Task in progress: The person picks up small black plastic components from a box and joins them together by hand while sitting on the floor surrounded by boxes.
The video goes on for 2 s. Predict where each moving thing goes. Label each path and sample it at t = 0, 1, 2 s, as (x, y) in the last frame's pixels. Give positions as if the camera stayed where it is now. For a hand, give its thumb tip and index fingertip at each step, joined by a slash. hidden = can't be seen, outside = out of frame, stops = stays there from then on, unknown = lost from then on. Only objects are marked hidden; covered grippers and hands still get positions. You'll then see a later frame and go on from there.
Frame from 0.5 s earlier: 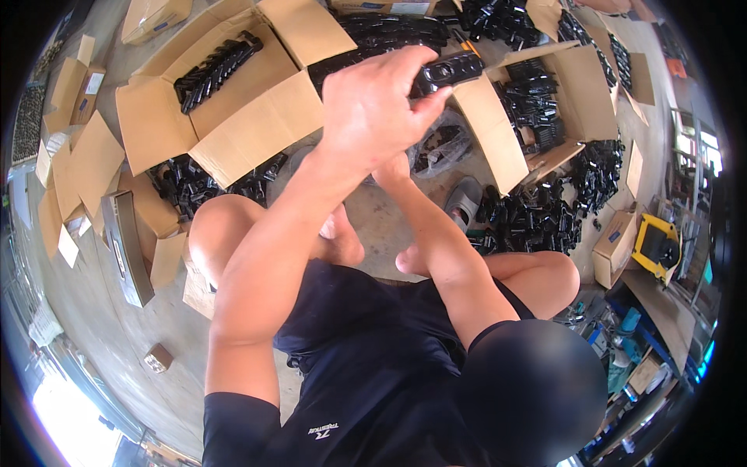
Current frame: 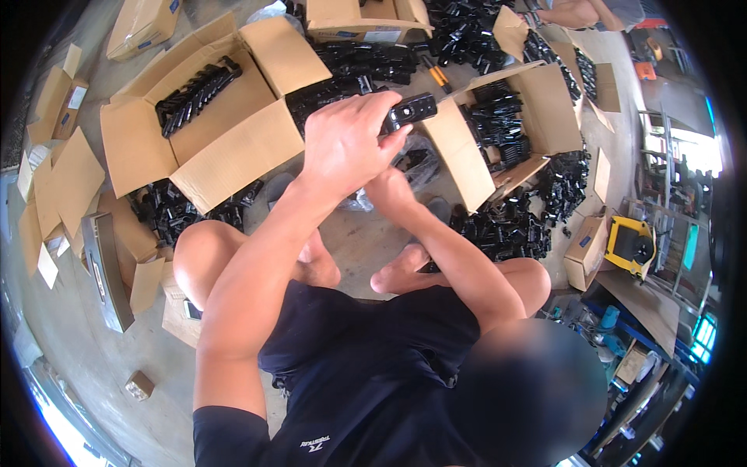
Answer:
black plastic component: (406, 113) (441, 147) (448, 147)
left hand: (410, 130)/(406, 101) (430, 159)/(439, 135) (442, 167)/(445, 136)
right hand: (369, 177)/(367, 168) (455, 164)/(456, 149) (462, 159)/(458, 130)

